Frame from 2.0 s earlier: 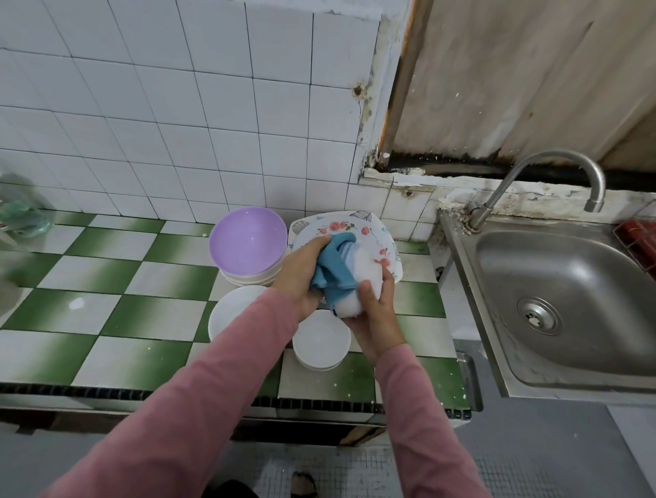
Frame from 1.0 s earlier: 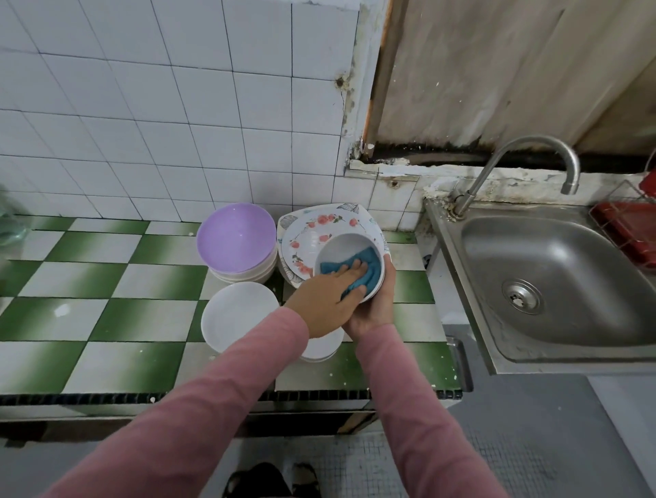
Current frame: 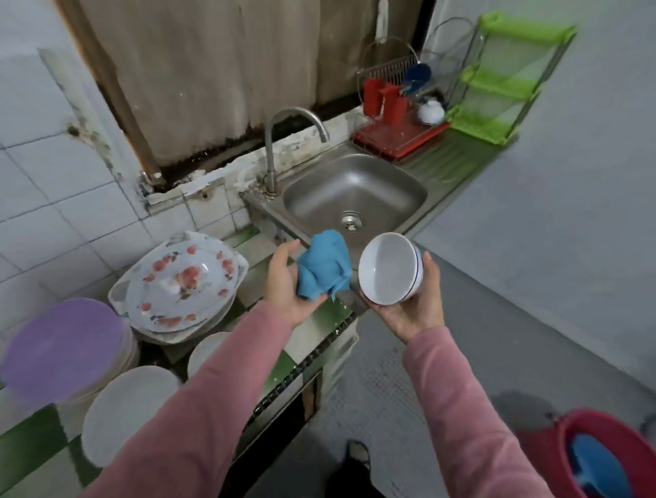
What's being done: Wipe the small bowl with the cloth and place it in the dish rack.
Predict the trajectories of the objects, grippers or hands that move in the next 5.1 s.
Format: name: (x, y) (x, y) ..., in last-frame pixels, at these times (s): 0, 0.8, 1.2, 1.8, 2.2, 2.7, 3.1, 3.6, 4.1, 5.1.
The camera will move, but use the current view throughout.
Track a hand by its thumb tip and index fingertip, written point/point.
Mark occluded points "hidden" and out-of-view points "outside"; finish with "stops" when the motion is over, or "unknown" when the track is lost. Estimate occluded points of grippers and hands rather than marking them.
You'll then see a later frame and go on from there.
blue cloth: (324, 265) (550, 184) (496, 146) (439, 111) (416, 113) (417, 119) (423, 136) (409, 206) (380, 320) (174, 390)
small white bowl with blue rim: (391, 269) (582, 211) (537, 165) (458, 115) (422, 114) (420, 120) (421, 120) (421, 120) hidden hidden
left hand: (303, 241)/(330, 248) (552, 177)/(556, 176) (501, 144)/(496, 140) (444, 115)/(436, 104) (421, 114)/(412, 112) (425, 118)/(411, 116) (428, 133)/(420, 135) (413, 198)/(403, 206) (381, 308)/(369, 320) (176, 378)/(160, 391)
right hand: (415, 250)/(383, 251) (607, 192)/(577, 196) (543, 146)/(527, 160) (453, 112)/(463, 110) (419, 117)/(426, 107) (417, 120)/(419, 108) (430, 131)/(422, 123) (420, 185)/(406, 189) (368, 256)/(356, 260) (235, 354)/(229, 333)

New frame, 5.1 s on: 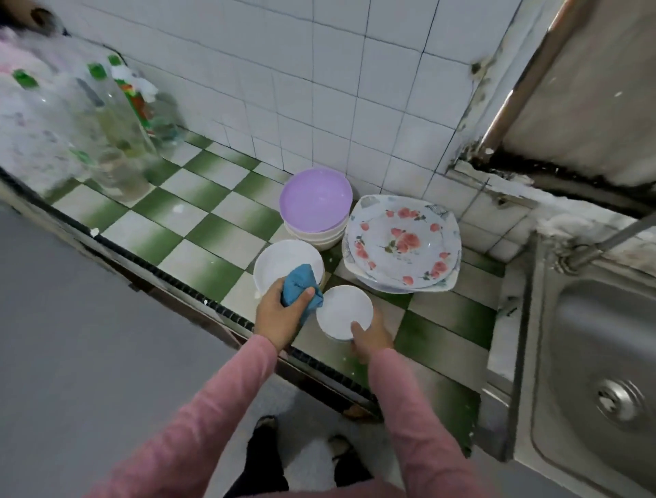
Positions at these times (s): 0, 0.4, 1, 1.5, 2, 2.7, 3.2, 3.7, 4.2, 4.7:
blue cloth: (301, 289) (297, 275) (304, 268) (307, 263) (311, 267) (308, 266) (308, 265) (309, 264) (313, 258) (321, 250)
small white bowl with blue rim: (344, 312) (345, 312) (343, 311) (371, 303) (380, 302) (378, 302) (376, 299) (369, 298) (367, 297) (372, 284)
left hand: (310, 285)/(298, 278) (306, 276)/(300, 269) (312, 270)/(307, 260) (315, 262)/(310, 257) (318, 264)/(313, 255) (314, 264)/(309, 256) (314, 264)/(309, 256) (315, 262)/(310, 254) (320, 256)/(315, 251) (329, 248)/(324, 241)
right hand: (353, 322)/(370, 305) (360, 334)/(372, 314) (365, 330)/(371, 304) (388, 329)/(404, 301) (392, 326)/(412, 302) (390, 328)/(409, 305) (384, 328)/(405, 312) (375, 329)/(394, 311) (373, 327)/(390, 309) (367, 310)/(394, 277)

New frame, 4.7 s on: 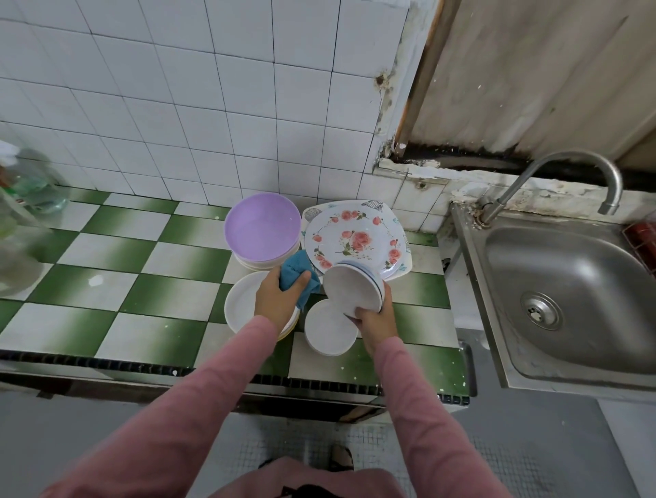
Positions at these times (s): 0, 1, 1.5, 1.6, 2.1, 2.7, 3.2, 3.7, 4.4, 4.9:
blue cloth: (298, 274) (362, 270) (354, 268) (362, 266) (365, 262) (344, 237) (344, 251) (356, 269) (306, 249) (336, 215)
small white bowl with blue rim: (354, 289) (340, 260) (346, 260) (344, 261) (342, 256) (346, 265) (346, 258) (351, 252) (365, 234) (347, 257)
left hand: (307, 269)/(296, 265) (365, 281)/(364, 263) (359, 277)/(344, 263) (369, 273)/(361, 279) (368, 271)/(367, 267) (344, 254)/(341, 230) (367, 285)/(354, 245) (363, 284)/(358, 269) (307, 226)/(298, 235) (334, 204)/(337, 209)
right hand: (357, 314)/(369, 276) (373, 247)/(340, 257) (372, 245)/(342, 253) (371, 248)/(340, 255) (370, 245)/(339, 250) (369, 245)/(340, 248) (373, 240)/(340, 244) (379, 233)/(339, 243) (393, 232)/(381, 224) (359, 239)/(346, 248)

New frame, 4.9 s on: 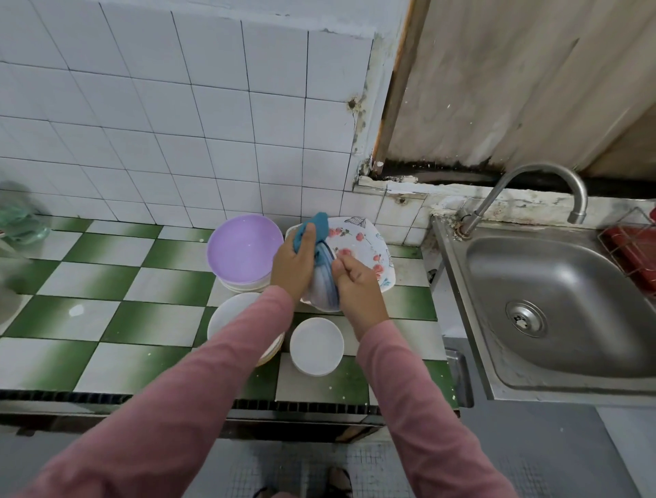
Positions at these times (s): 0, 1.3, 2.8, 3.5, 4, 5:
blue cloth: (313, 236) (307, 251) (307, 256) (324, 251) (312, 277) (339, 275)
small white bowl with blue rim: (325, 277) (341, 241) (340, 259) (332, 290) (346, 290) (340, 277)
left hand: (310, 226)/(314, 230) (298, 244)/(311, 246) (300, 251)/(304, 235) (318, 236)/(331, 246) (316, 256)/(332, 264) (362, 294)/(355, 262)
right hand: (336, 259)/(324, 269) (365, 240)/(361, 235) (369, 261)/(357, 249) (359, 260)/(344, 259) (382, 258)/(362, 267) (369, 263)/(329, 266)

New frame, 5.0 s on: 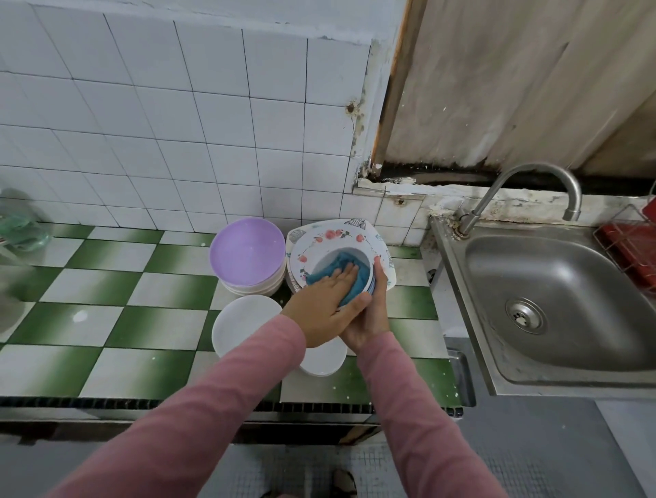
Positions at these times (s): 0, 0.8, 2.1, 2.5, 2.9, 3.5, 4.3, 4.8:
blue cloth: (342, 275) (427, 300) outside outside outside outside outside (578, 482)
small white bowl with blue rim: (342, 277) (474, 329) outside outside outside outside outside hidden
left hand: (365, 293)/(357, 262) (430, 303)/(436, 295) outside outside outside outside outside (577, 467)/(570, 463)
right hand: (371, 263)/(331, 266) (502, 313)/(452, 301) outside outside outside outside outside (589, 417)/(560, 402)

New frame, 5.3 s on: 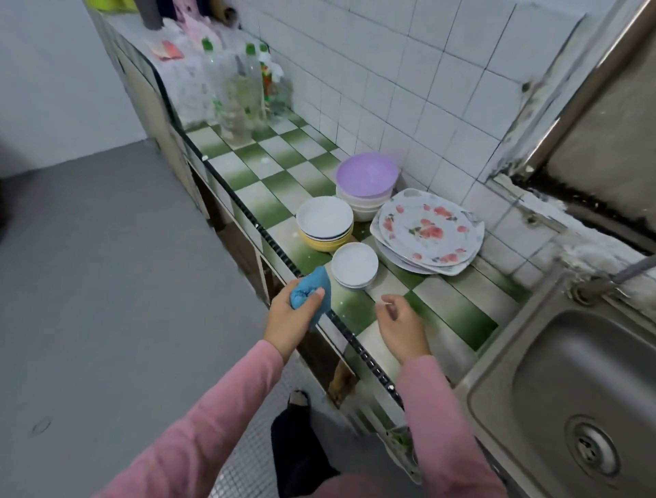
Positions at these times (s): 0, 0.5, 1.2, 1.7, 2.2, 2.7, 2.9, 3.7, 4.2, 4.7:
blue cloth: (313, 292) (322, 216) (328, 199) (331, 200) (335, 201) (340, 201) (341, 199) (338, 199) (332, 198) (330, 196)
small white bowl with blue rim: (355, 264) (355, 264) (352, 262) (351, 262) (359, 257) (373, 256) (374, 256) (373, 255) (368, 252) (365, 247)
left hand: (321, 290)/(319, 283) (329, 212)/(329, 207) (334, 197)/(336, 195) (337, 196)/(340, 197) (341, 197)/(343, 198) (346, 196)/(348, 196) (346, 195)/(348, 195) (343, 194)/(345, 195) (338, 193)/(341, 194) (336, 193)/(339, 193)
right hand: (379, 304)/(378, 300) (374, 263)/(382, 267) (375, 272)/(373, 273) (373, 272)/(373, 269) (379, 269)/(381, 265) (386, 276)/(391, 273) (384, 278)/(392, 274) (374, 280)/(389, 279) (369, 280)/(378, 278) (365, 274)/(377, 273)

